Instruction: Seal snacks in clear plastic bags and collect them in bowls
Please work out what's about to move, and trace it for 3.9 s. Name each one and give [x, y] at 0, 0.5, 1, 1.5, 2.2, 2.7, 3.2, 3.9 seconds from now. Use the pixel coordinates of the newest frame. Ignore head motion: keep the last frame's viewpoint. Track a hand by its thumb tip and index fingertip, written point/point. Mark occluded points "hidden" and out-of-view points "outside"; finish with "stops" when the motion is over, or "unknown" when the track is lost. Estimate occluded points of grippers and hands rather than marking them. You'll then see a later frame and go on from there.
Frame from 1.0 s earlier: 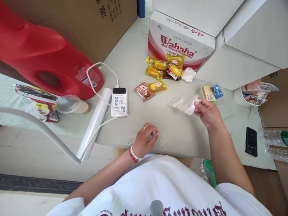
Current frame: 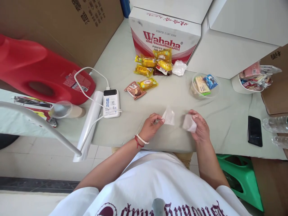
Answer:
clear plastic bag: [169, 116] [163, 121] [166, 122] [162, 127] [163, 127] [157, 125] [158, 125] [153, 116]
clear plastic bag: [189, 123] [181, 138] [175, 138] [185, 140] [180, 145] [169, 135] [170, 132] [170, 129]
left hand: [165, 119]/[163, 123] [161, 116]/[159, 120] [165, 124]/[164, 125] [145, 113]/[144, 117] [157, 115]/[157, 118] [153, 112]/[153, 116] [155, 115]/[154, 120] [154, 119]/[153, 121]
right hand: [192, 116]/[194, 120] [173, 123]/[171, 126] [166, 124]/[166, 125] [177, 125]/[179, 128] [170, 136]/[171, 132] [162, 135]/[161, 130] [167, 129]/[166, 128] [161, 119]/[161, 119]

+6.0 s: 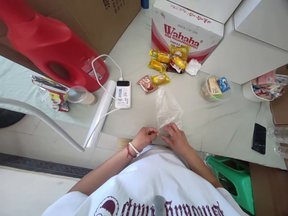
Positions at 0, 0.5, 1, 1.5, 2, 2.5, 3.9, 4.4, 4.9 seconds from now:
clear plastic bag: [168, 111] [163, 111] [163, 121] [172, 119] [169, 112] [176, 109] [176, 113] [176, 113] [176, 105]
clear plastic bag: hidden hidden [192, 133] [198, 140] [196, 129] [194, 120] [194, 80] stops
yellow wrapped snack cake: [179, 62] [179, 62] [179, 62] [179, 62] [179, 62] [179, 62] [175, 102] [173, 109] [173, 109]
left hand: [162, 134]/[160, 135] [159, 134]/[159, 136] [131, 135]/[135, 131] [161, 120]/[163, 121] [160, 119]/[165, 111] [160, 114]/[163, 105] [167, 116]/[166, 101] [154, 130]/[158, 119] [154, 101]/[155, 104]
right hand: [163, 136]/[163, 130] [167, 133]/[165, 133] [190, 119]/[191, 122] [195, 125]/[196, 125] [175, 106]/[175, 106] [193, 107]/[193, 110] [180, 106]/[178, 101] [179, 137]/[179, 124] [190, 108]/[188, 110]

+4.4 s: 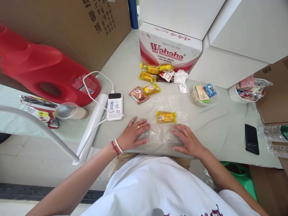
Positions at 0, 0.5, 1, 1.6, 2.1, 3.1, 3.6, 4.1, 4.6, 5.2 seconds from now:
clear plastic bag: [166, 120] [165, 114] [164, 113] [157, 116] [168, 118] [187, 109] [212, 95] [213, 95] stops
clear plastic bag: [183, 88] [183, 88] [183, 88] [183, 88] [183, 88] [183, 88] [183, 88] [183, 88] [173, 99] [168, 120]
yellow wrapped snack cake: [166, 117] [166, 117] [166, 117] [159, 116] [167, 118] [187, 109] [212, 95] [213, 95] stops
left hand: [147, 140]/[151, 128] [145, 111]/[147, 114] [150, 106]/[146, 102] [145, 113]/[144, 110] [164, 117]/[167, 118] [170, 132]/[173, 120] unknown
right hand: [173, 145]/[171, 132] [181, 115]/[180, 117] [164, 101]/[165, 94] [167, 124]/[157, 120] [173, 121]/[168, 116] [192, 109]/[191, 103] [213, 92]/[218, 89] [199, 84]/[197, 81] [177, 100]/[176, 101] [179, 126]/[181, 127]

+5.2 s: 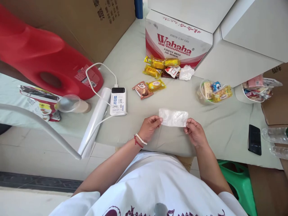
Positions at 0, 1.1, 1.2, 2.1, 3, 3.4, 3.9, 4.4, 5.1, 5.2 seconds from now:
clear plastic bag: [173, 118] [169, 120] [170, 120] [172, 117] [174, 123] [171, 124] [170, 128] [159, 126] [168, 129] [168, 128]
left hand: [165, 119]/[162, 123] [167, 124]/[167, 124] [165, 123]/[166, 123] [157, 116]/[156, 118] [151, 127]/[154, 123] [159, 122]/[161, 121] [165, 125]/[163, 126] [151, 124]/[142, 110] [164, 111]/[161, 116] [165, 111]/[162, 116]
right hand: [184, 124]/[185, 125] [170, 125]/[171, 127] [172, 124]/[173, 126] [183, 123]/[184, 123] [171, 123]/[168, 123] [176, 132]/[172, 131] [176, 121]/[176, 117] [169, 119]/[167, 108] [182, 115]/[180, 117] [174, 116]/[173, 117]

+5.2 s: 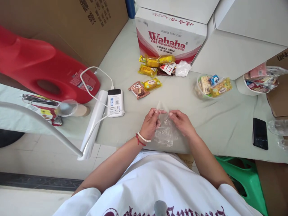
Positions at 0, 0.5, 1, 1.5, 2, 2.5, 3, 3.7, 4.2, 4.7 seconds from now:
clear plastic bag: [165, 126] [162, 120] [164, 118] [164, 116] [163, 117] [166, 121] [164, 120] stops
yellow wrapped snack cake: [166, 59] [166, 59] [166, 59] [166, 59] [166, 59] [166, 59] [166, 59] [164, 58] [163, 115] [181, 115]
left hand: [160, 109]/[159, 114] [141, 105]/[141, 111] [159, 127]/[162, 121] [154, 134]/[152, 116] [151, 134]/[150, 114] [149, 133]/[147, 112] [145, 125]/[149, 117] [151, 123]/[152, 112] [155, 125]/[151, 110] [155, 127]/[151, 110]
right hand: [170, 114]/[170, 115] [186, 108]/[188, 110] [181, 102]/[184, 104] [181, 114]/[183, 109] [178, 128]/[177, 114] [200, 137]/[194, 139] [178, 128]/[176, 117] [168, 59]/[168, 52] [167, 115]/[167, 115] [188, 116]/[183, 115]

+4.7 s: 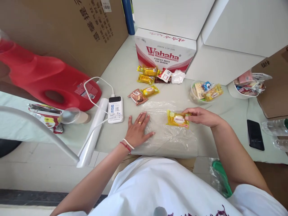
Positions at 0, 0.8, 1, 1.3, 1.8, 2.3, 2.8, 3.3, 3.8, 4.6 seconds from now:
clear plastic bag: [167, 127] [164, 125] [164, 118] [162, 116] [164, 119] [162, 121] [164, 123] [164, 123] [171, 122] [185, 111]
yellow wrapped snack cake: [178, 119] [165, 122] [165, 122] [165, 122] [166, 122] [164, 122] [162, 124] [164, 123] [169, 122] [185, 111]
left hand: [153, 132]/[150, 116] [143, 145]/[146, 142] [142, 129]/[144, 131] [141, 118]/[138, 114] [162, 125]/[165, 120] [155, 131]/[160, 128] [150, 121]/[153, 123] [153, 124]/[152, 126] [166, 121]/[164, 116] [166, 134]/[166, 122]
right hand: [184, 120]/[179, 119] [184, 138]/[179, 138] [185, 125]/[182, 125] [179, 107]/[177, 105] [163, 105]/[163, 105] [169, 129]/[162, 126] [167, 129]/[161, 127] [168, 132]/[162, 127] [181, 122]/[183, 115] [191, 111]/[193, 105]

